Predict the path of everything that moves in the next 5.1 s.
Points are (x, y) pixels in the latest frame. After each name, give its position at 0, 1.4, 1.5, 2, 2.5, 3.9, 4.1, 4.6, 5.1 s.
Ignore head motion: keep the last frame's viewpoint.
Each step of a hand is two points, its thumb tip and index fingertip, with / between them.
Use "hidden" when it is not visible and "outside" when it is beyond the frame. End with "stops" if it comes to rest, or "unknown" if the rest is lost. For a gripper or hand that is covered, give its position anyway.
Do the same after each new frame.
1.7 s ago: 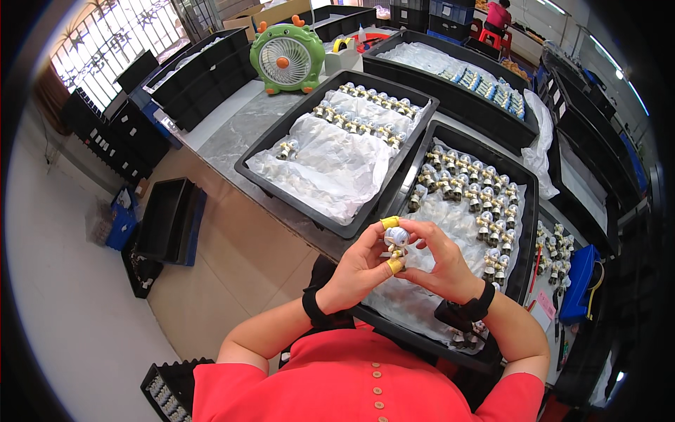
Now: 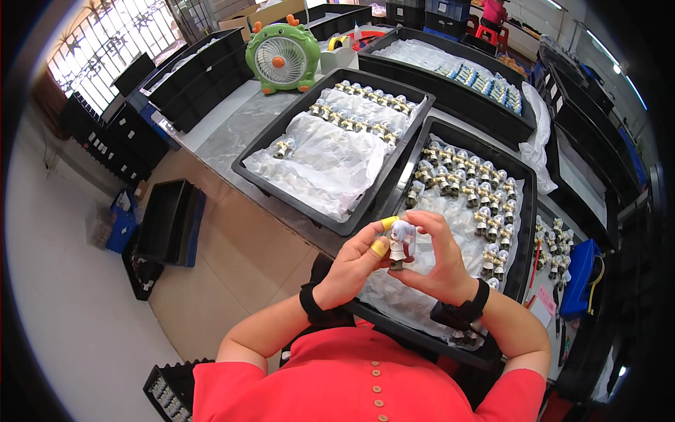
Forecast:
small silver-haired figurine: (400, 244) (390, 245) (390, 246) (390, 246) (391, 245) (305, 122) (299, 136) (298, 145) hidden
left hand: (385, 239)/(399, 223) (380, 233)/(411, 226) (381, 232)/(411, 226) (381, 232)/(410, 224) (377, 230)/(411, 225) (312, 125)/(306, 111) (305, 144)/(300, 128) (295, 154)/(298, 140) (292, 156)/(296, 138)
right hand: (398, 269)/(408, 216) (393, 273)/(407, 210) (394, 273)/(407, 211) (394, 274)/(407, 212) (395, 274)/(408, 210) (409, 256)/(415, 207) (413, 247)/(419, 201) (421, 236)/(425, 198) (429, 225)/(431, 197)

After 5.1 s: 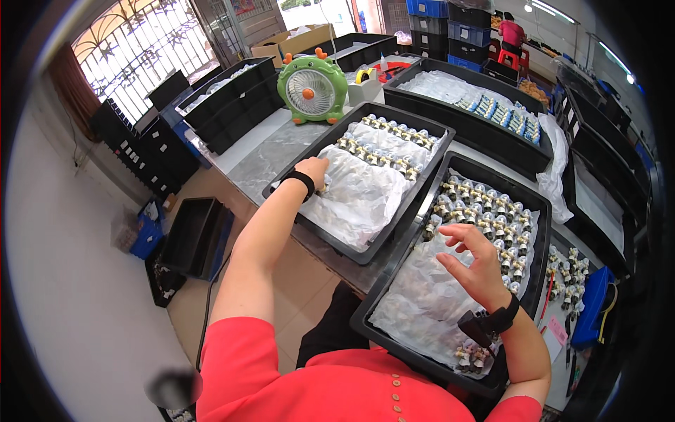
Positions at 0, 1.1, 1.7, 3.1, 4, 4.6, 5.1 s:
small silver-haired figurine: (498, 249) (475, 250) (421, 262) stops
left hand: (319, 186)/(323, 169) (418, 280)/(432, 258) (420, 276)/(425, 235) (422, 277)/(427, 244) stops
right hand: (441, 257)/(444, 231) (479, 269)/(476, 231) (420, 288)/(430, 233) (422, 291)/(436, 234) stops

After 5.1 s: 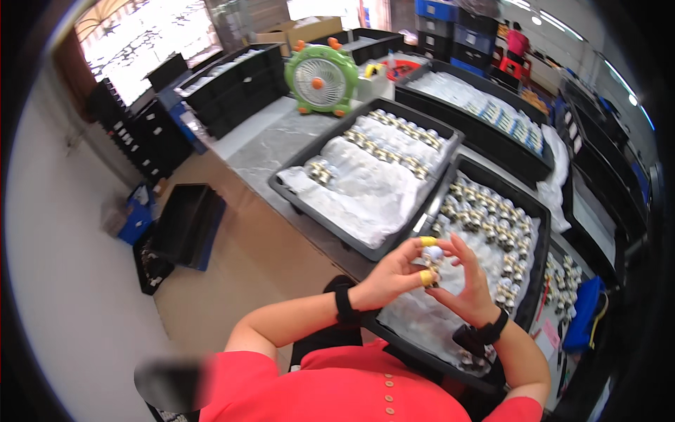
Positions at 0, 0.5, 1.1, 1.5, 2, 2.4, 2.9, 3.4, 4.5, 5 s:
left hand: (434, 274)/(441, 241) (431, 277)/(437, 243) (427, 268)/(433, 242) (422, 260)/(431, 243) (423, 261)/(436, 245) (417, 253)/(439, 241) (416, 253)/(437, 241) (419, 257)/(438, 241) (329, 182)/(338, 169) (341, 176)/(351, 156)
right hand: (431, 291)/(453, 234) (428, 292)/(452, 234) (425, 294)/(447, 236) (426, 291)/(451, 233) (420, 293)/(446, 238) (419, 292)/(452, 231) (419, 293)/(453, 230) (423, 291)/(452, 231) (456, 259)/(488, 209) (472, 269)/(472, 246)

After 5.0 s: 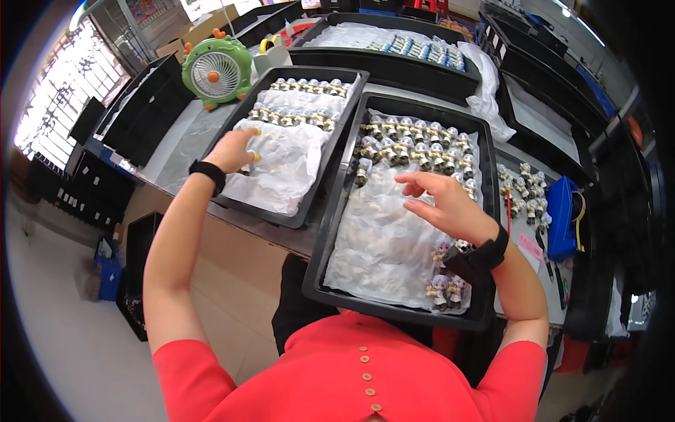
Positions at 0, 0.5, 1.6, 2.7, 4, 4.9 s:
small silver-haired figurine: (441, 252) (438, 251) (355, 236) (358, 247) stops
left hand: (253, 156)/(258, 133) (374, 255)/(386, 230) (342, 229)/(355, 211) (344, 235)/(371, 219) (345, 238)/(366, 219) (334, 236)/(363, 226)
right hand: (408, 205)/(401, 181) (440, 262)/(436, 234) (366, 262)/(357, 201) (358, 276)/(351, 217) (361, 279)/(350, 212) (349, 263)/(339, 203)

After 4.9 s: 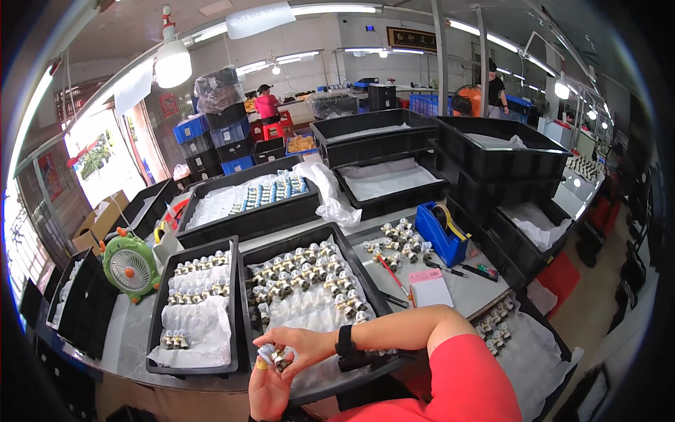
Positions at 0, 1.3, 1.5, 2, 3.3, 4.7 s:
small silver-haired figurine: (273, 357) (269, 358) (269, 358) (267, 356) (267, 349) (196, 326)
left hand: (260, 362)/(276, 347) (258, 364)/(268, 343) (257, 363)/(265, 345) (257, 360)/(263, 341) (265, 364)/(256, 347) (199, 336)/(199, 321)
right hand: (286, 376)/(256, 341) (286, 375)/(256, 343) (287, 373)/(257, 339) (295, 366)/(263, 340) (292, 349)/(272, 332) (290, 342)/(270, 318)

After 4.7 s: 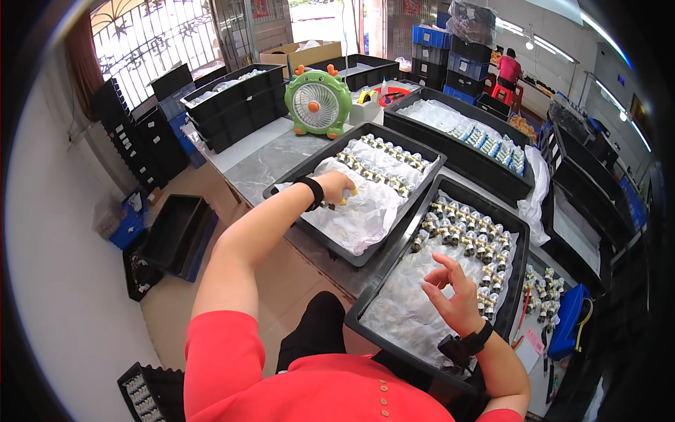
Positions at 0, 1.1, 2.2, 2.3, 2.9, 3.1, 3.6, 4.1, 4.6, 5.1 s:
small silver-haired figurine: hidden (446, 355) (410, 289) (409, 288) (415, 290) (414, 290) (414, 287) (411, 282) stops
left hand: (339, 203)/(350, 192) (337, 203)/(350, 194) (406, 289)/(417, 279) (404, 288)/(417, 279) (411, 287)/(421, 277) (410, 286)/(421, 278) (407, 281)/(422, 276) (404, 276)/(421, 273) unknown
right hand: (425, 287)/(434, 254) (434, 290)/(434, 277) (412, 292)/(411, 273) (410, 293)/(409, 273) (416, 293)/(414, 266) (414, 293)/(414, 266) (414, 294)/(416, 262) (406, 310)/(417, 254) stops

